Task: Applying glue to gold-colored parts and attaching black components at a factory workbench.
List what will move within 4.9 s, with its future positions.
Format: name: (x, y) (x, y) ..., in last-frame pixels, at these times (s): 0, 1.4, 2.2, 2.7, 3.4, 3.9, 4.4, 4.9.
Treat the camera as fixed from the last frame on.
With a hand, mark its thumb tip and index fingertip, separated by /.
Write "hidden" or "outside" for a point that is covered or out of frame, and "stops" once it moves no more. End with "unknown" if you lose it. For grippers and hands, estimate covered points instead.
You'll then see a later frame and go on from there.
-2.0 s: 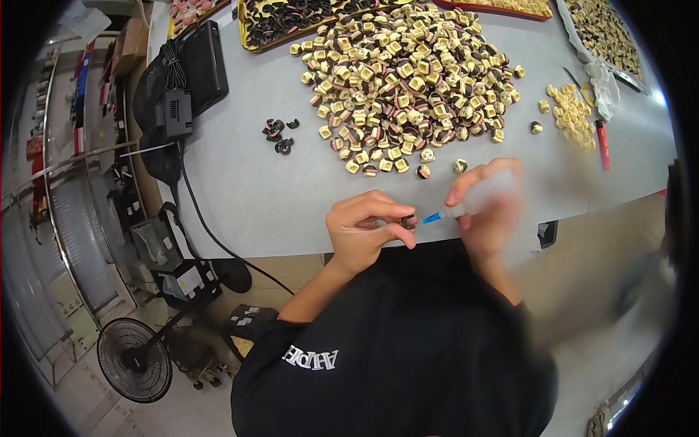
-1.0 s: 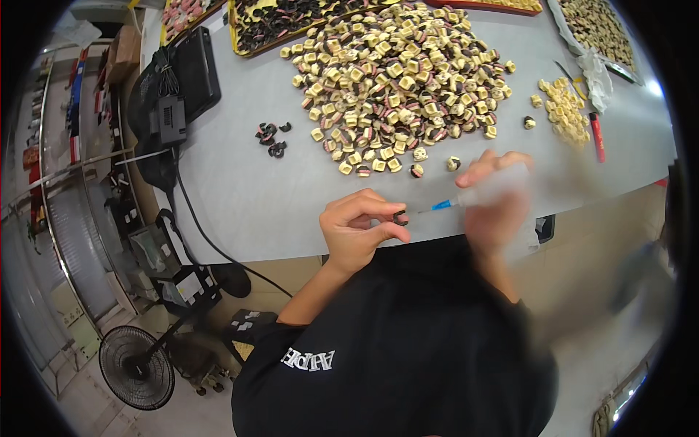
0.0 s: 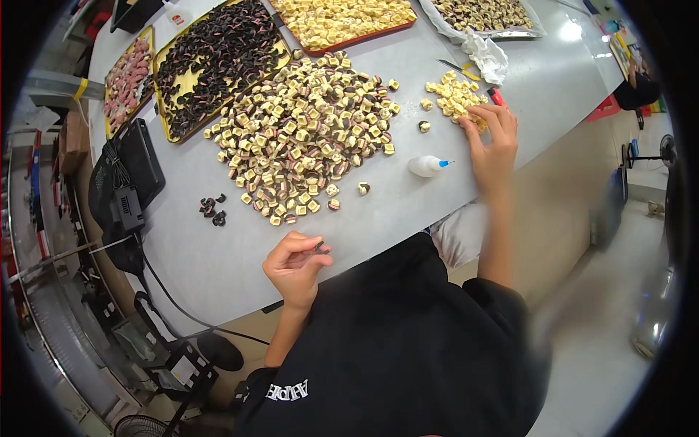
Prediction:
glue bottle with blue nozzle: (426, 166) (426, 166) (426, 166) (426, 166) (426, 166) (426, 166) (428, 165) (390, 212)
black curved component: (320, 248) (348, 237) (339, 256) (323, 256) hidden hidden hidden hidden
gold-colored part: hidden (355, 239) (344, 258) (327, 256) hidden hidden hidden hidden
black curved component: hidden hidden hidden hidden (221, 217) (225, 218) (254, 237) (330, 253)
left hand: (330, 250)/(316, 238) (349, 263)/(329, 238) (349, 265)/(331, 246) (331, 256)/(325, 247) (222, 227)/(210, 216) (227, 228)/(218, 216) (262, 239)/(249, 232) (337, 256)/(325, 247)
right hand: (471, 121)/(479, 110) (355, 242)/(344, 228) (345, 263)/(326, 211) (325, 261)/(312, 219) (472, 194)/(479, 186) (482, 174)/(490, 163) (431, 173)/(436, 150) (407, 203)/(388, 195)

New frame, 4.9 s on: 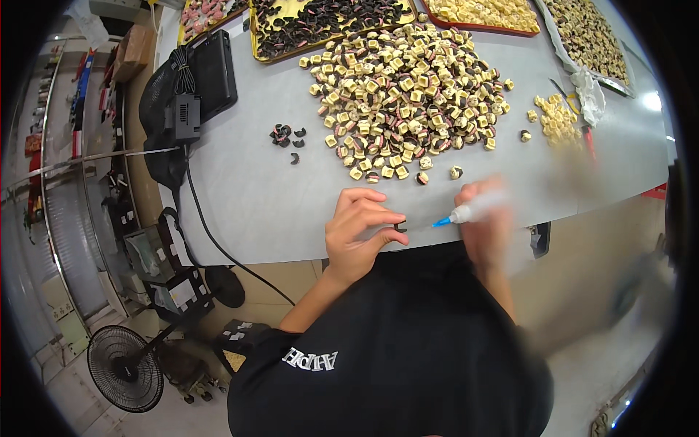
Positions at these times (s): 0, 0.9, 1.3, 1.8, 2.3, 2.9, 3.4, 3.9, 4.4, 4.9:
glue bottle with blue nozzle: (482, 206) (471, 203) (473, 202) (472, 202) (499, 200) (527, 168) stops
gold-colored part: hidden hidden hidden hidden hidden hidden (555, 147) (482, 218) (407, 228) (407, 232)
right hand: (497, 204)/(477, 189) (484, 199)/(470, 186) (487, 198)/(470, 188) (483, 197)/(469, 188) (517, 199)/(501, 183) (527, 176)/(545, 165) (558, 154)/(564, 151) (494, 220)/(502, 209) (412, 228)/(413, 212) (411, 234)/(396, 226)

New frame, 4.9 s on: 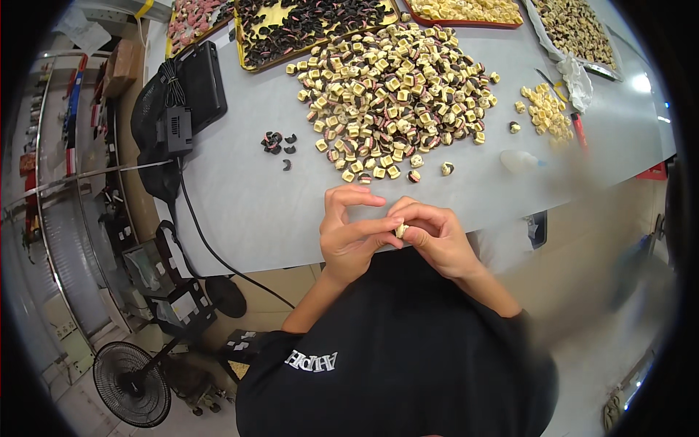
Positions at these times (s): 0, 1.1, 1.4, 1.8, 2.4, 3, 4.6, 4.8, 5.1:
glue bottle with blue nozzle: (519, 161) (519, 161) (519, 161) (519, 161) (516, 171) (479, 175) (459, 201) stops
black curved component: (287, 165) (287, 165) (287, 165) (298, 167) (300, 174) (384, 205) (399, 220) stops
left hand: (402, 239)/(397, 223) (338, 192)/(320, 171) (296, 177)/(283, 161) (303, 178)/(297, 164) (308, 180)/(284, 156) (384, 211)/(383, 193) (397, 227)/(374, 211) stops
right hand: (406, 232)/(391, 225) (414, 158)/(415, 120) (534, 198)/(548, 187) (536, 185)/(553, 172) (525, 169)/(534, 151) (484, 179)/(482, 148) (465, 199)/(460, 183) stops

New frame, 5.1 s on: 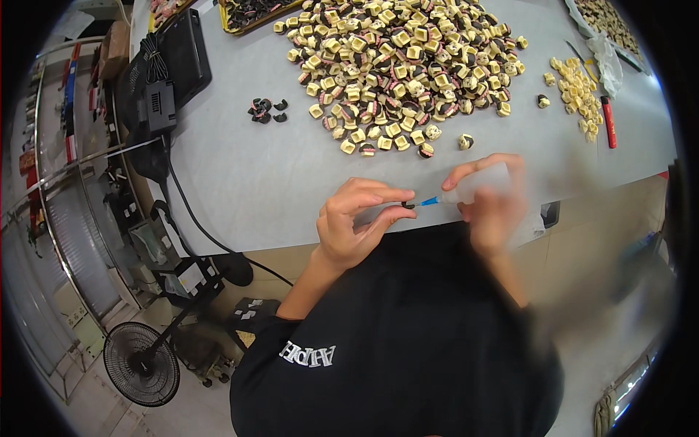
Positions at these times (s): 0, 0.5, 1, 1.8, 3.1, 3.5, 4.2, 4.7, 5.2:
glue bottle with blue nozzle: (482, 185) (486, 185) (484, 186) (528, 181) (543, 141) stops
black curved component: (407, 204) (409, 204) (409, 203) (402, 205) (394, 206) (397, 206) (397, 208) (397, 210) (418, 192)
gold-colored part: hidden hidden hidden hidden (581, 125) (537, 146) (403, 206) (403, 210) (424, 197)
right hand: (486, 182)/(482, 162) (491, 181)/(487, 165) (490, 183)/(486, 168) (541, 196)/(547, 163) (583, 132)/(590, 127) (578, 192)/(607, 197) (417, 214)/(418, 208) (412, 218)/(415, 192) (426, 214)/(406, 178)

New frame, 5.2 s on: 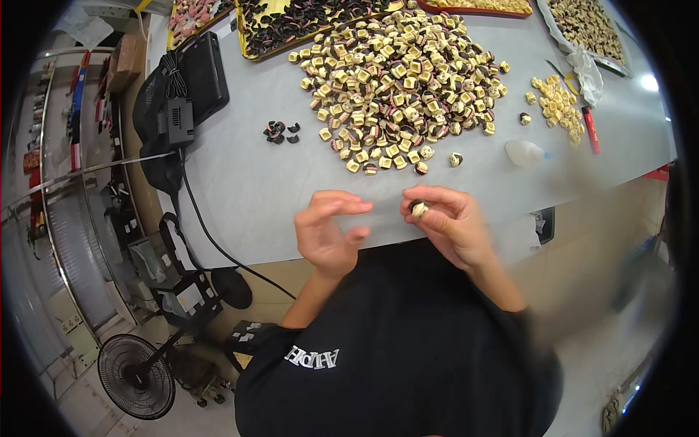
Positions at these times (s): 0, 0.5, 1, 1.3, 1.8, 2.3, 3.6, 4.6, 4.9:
glue bottle with blue nozzle: (524, 153) (524, 153) (524, 153) (524, 153) (524, 153) (524, 153) (503, 164) stops
black curved component: (414, 205) (436, 195) (453, 173) (463, 161) stops
gold-colored part: (419, 210) (440, 193) (456, 173) (465, 162) stops
black curved component: (293, 140) (293, 140) (293, 140) (293, 140) (292, 139) (298, 140) hidden (380, 195) (391, 199)
left hand: (379, 232)/(342, 203) (361, 227)/(335, 202) (355, 194)/(346, 187) (289, 155)/(278, 142) (302, 147)/(290, 141) (302, 147)/(296, 139) (404, 207)/(397, 196) (366, 197)/(386, 186) (374, 200)/(390, 184)
right hand: (421, 222)/(404, 192) (449, 200)/(429, 177) (463, 165)/(465, 145) (537, 194)/(555, 190) (557, 190)/(570, 185) (541, 168)/(556, 153) (529, 163)/(508, 146) stops

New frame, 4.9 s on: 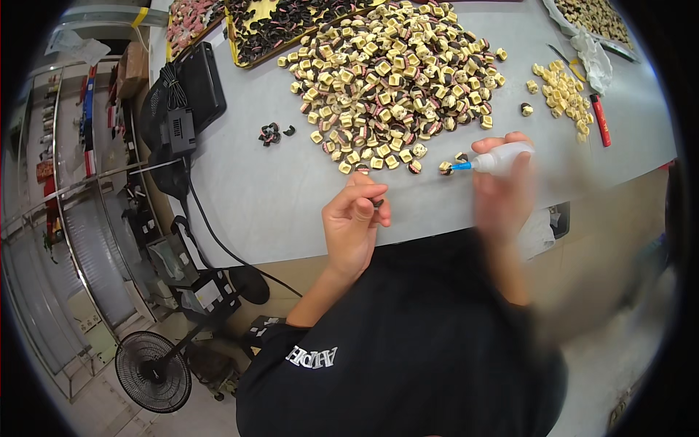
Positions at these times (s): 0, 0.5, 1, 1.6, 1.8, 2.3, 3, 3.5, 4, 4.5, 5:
glue bottle with blue nozzle: (503, 158) (490, 182) (492, 181) (485, 186) (484, 185) (487, 185) (492, 184) (489, 185) (494, 183) (545, 144) (528, 137)
black curved component: (377, 203) (407, 220) (410, 218) (413, 226) (414, 226) (414, 227) (415, 227) (416, 226) (411, 224) (401, 224) (402, 224)
left hand: (364, 203)/(382, 186) (410, 229)/(406, 210) (414, 225)/(408, 205) (420, 235)/(414, 215) unknown
right hand: (532, 154)/(510, 137) (511, 180)/(488, 155) (514, 181)/(491, 155) (501, 184)/(482, 163) (503, 181)/(481, 164) (504, 181)/(483, 166) (507, 180)/(487, 166) (506, 182)/(486, 167) (510, 181)/(492, 162) (543, 154)/(571, 143) (558, 125)/(570, 116)

